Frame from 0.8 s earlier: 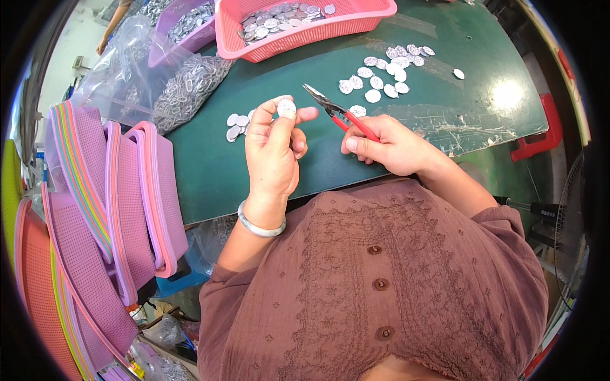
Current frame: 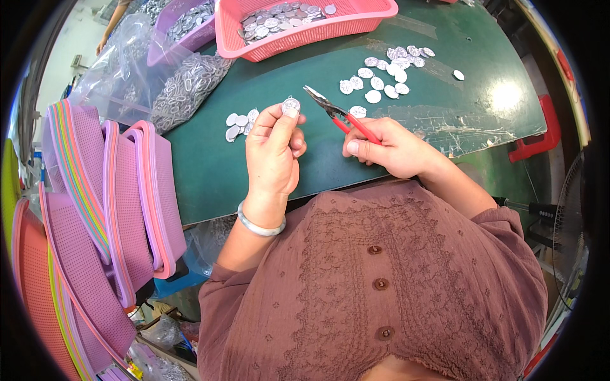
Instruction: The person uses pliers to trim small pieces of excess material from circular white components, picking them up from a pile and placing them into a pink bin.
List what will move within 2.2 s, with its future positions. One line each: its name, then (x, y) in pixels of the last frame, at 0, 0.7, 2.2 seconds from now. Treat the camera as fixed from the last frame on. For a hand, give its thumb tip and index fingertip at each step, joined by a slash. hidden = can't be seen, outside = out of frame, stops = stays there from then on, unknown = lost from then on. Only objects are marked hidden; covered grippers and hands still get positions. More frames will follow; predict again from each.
red-handled pliers: (336, 113) (349, 135) (336, 156)
white oval medallion: (291, 107) (353, 102) (353, 102)
left hand: (290, 108)/(294, 108) (333, 108)/(323, 103) (339, 120)/(333, 109)
right hand: (349, 148)/(354, 152) (356, 165)/(358, 163) (356, 186)/(357, 176)

